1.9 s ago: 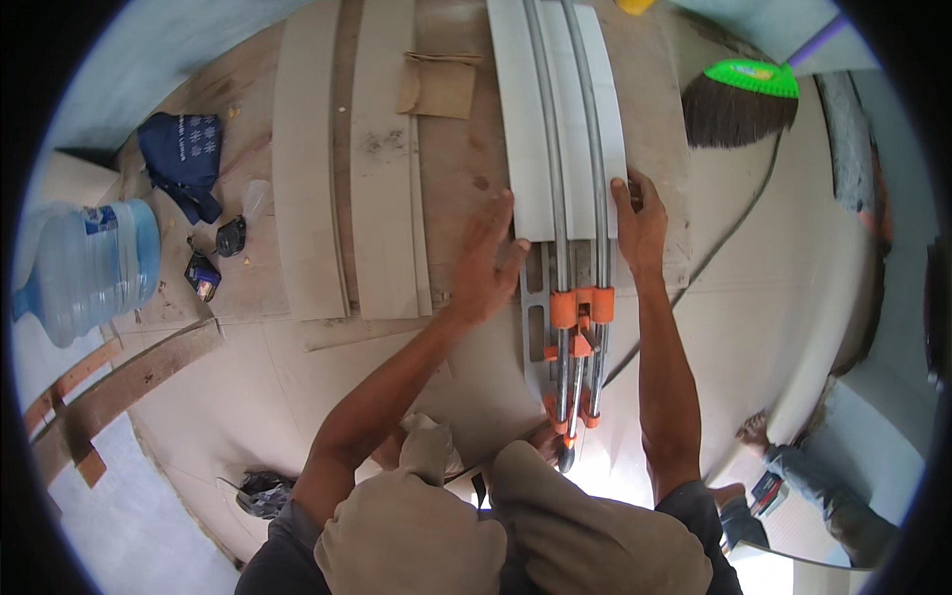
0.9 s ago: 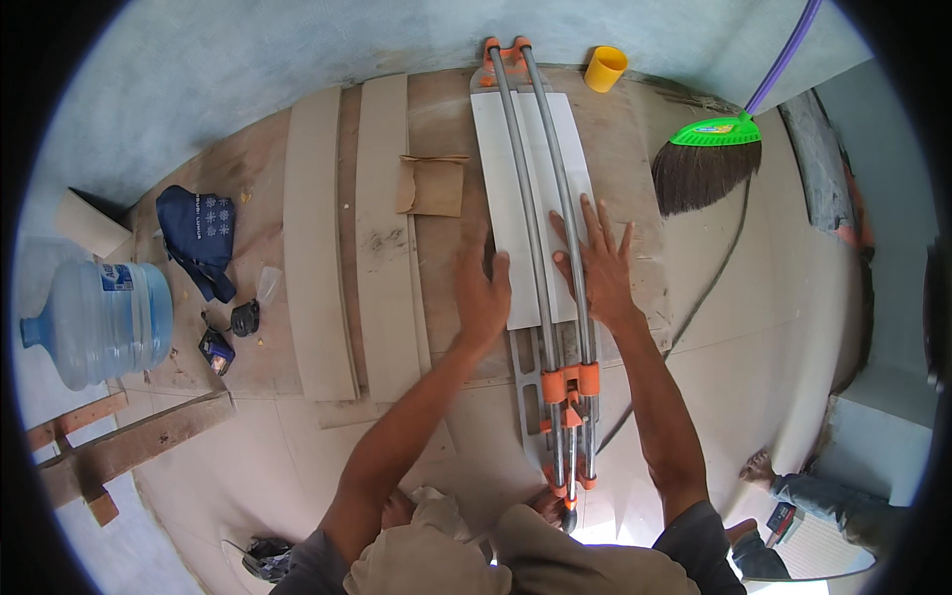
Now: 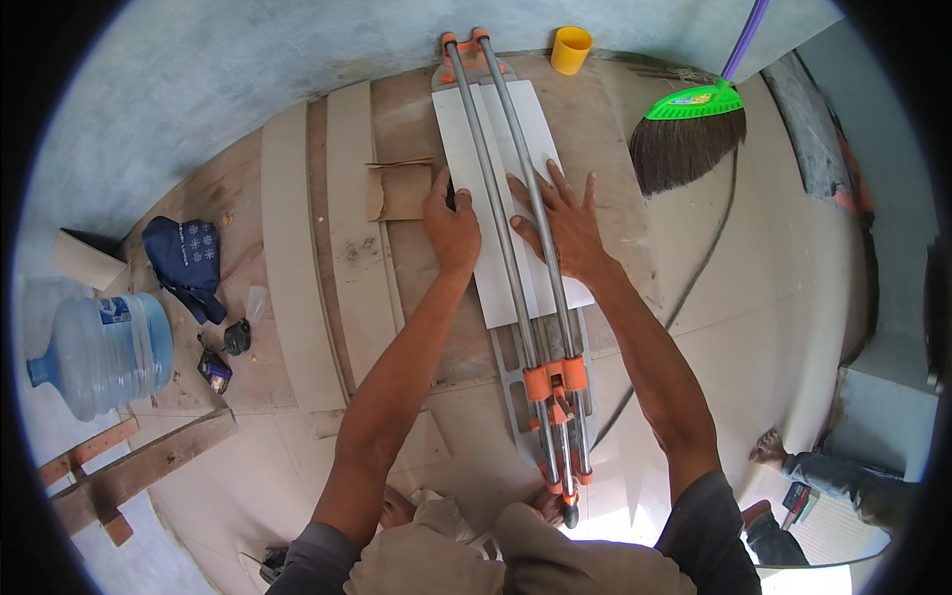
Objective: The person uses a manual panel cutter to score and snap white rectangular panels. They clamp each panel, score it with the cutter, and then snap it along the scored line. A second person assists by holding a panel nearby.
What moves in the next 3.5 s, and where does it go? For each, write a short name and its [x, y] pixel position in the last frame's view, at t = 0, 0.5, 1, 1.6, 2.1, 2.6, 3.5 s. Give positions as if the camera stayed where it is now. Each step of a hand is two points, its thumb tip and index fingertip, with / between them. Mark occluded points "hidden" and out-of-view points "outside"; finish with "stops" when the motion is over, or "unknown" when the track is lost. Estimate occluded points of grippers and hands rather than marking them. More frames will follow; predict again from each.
left hand: [460, 190]/[447, 170] [461, 189]/[449, 167] [470, 189]/[452, 168] [473, 270]/[458, 254] [481, 279]/[467, 268] [476, 273]/[464, 262] [490, 280]/[460, 273]

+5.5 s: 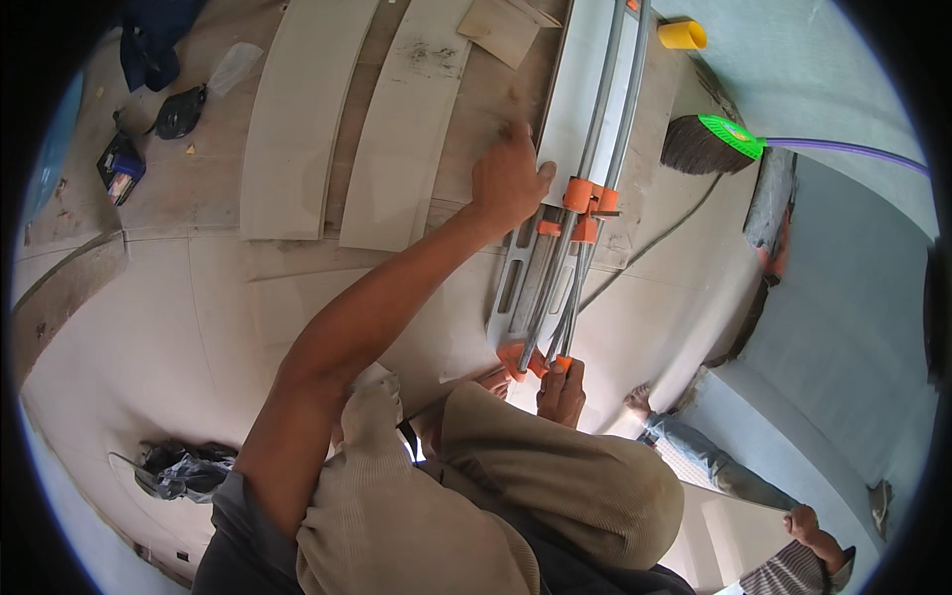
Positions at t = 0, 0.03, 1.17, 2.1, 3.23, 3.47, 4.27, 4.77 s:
white rectangular panel: [592, 89] [590, 87] [593, 79] [583, 152] [549, 175] [566, 171] [580, 158] [569, 148]
orange and steel manual panel cutter with sliding lever: [586, 226] [585, 225] [594, 232] [560, 219] stops
left hand: [545, 162]/[522, 142] [545, 164]/[522, 144] [551, 197]/[566, 162] [537, 190]/[581, 156] [527, 194]/[572, 156] [527, 197]/[578, 145] [510, 210]/[522, 166] [522, 171]/[495, 165]
right hand: [561, 360]/[555, 365] [560, 360]/[553, 364] [562, 362]/[554, 366] [538, 366]/[538, 362] [544, 366]/[539, 364] [537, 364]/[535, 361] stops

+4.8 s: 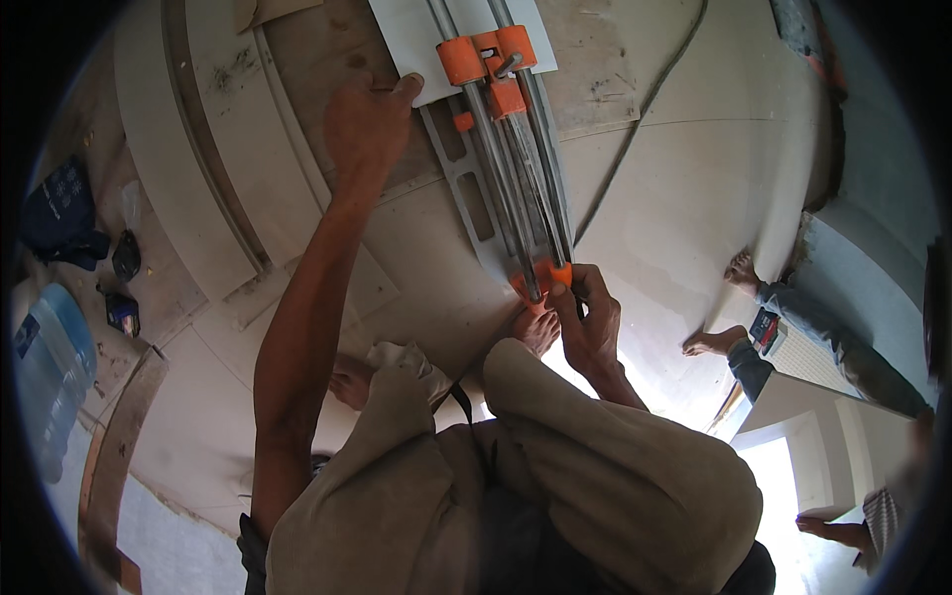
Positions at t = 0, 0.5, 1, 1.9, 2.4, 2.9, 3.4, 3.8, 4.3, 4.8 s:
white rectangular panel: [458, 21] [458, 25] [460, 28] [461, 26] [454, 14] [453, 8] [452, 3] [453, 0] [453, 6] [452, 10]
left hand: [416, 80]/[395, 91] [416, 80]/[393, 87] [417, 81]/[397, 90] [416, 80]/[396, 90] [403, 95]/[395, 87] [404, 116]/[398, 85] [424, 90]/[403, 94] stops
right hand: [557, 282]/[561, 271] [565, 283]/[560, 277] [566, 281]/[559, 276] [563, 275]/[557, 272] [560, 274]/[562, 265] [560, 265]/[561, 267] [553, 264]/[557, 264] [559, 83]/[559, 76] [547, 58]/[548, 65] [545, 60]/[544, 63]

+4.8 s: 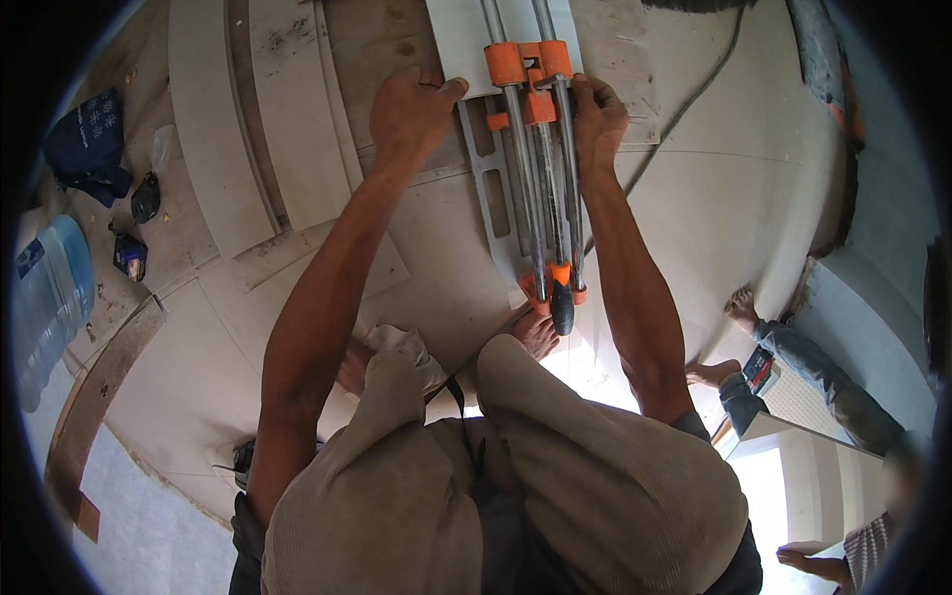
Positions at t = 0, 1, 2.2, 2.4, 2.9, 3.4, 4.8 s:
white rectangular panel: [500, 18] [500, 8] [498, 24] [495, 21] [497, 3] outside outside
left hand: [460, 86]/[441, 89] [451, 92]/[445, 84] [442, 92]/[439, 87] [440, 95]/[437, 91] [461, 86]/[441, 86] [459, 88]/[439, 93] [451, 66]/[427, 60]
right hand: [579, 77]/[576, 81] [567, 87]/[551, 68] [547, 77]/[536, 53] [543, 76]/[535, 53] [603, 111]/[600, 99] [550, 243]/[570, 252] [573, 221]/[582, 228]

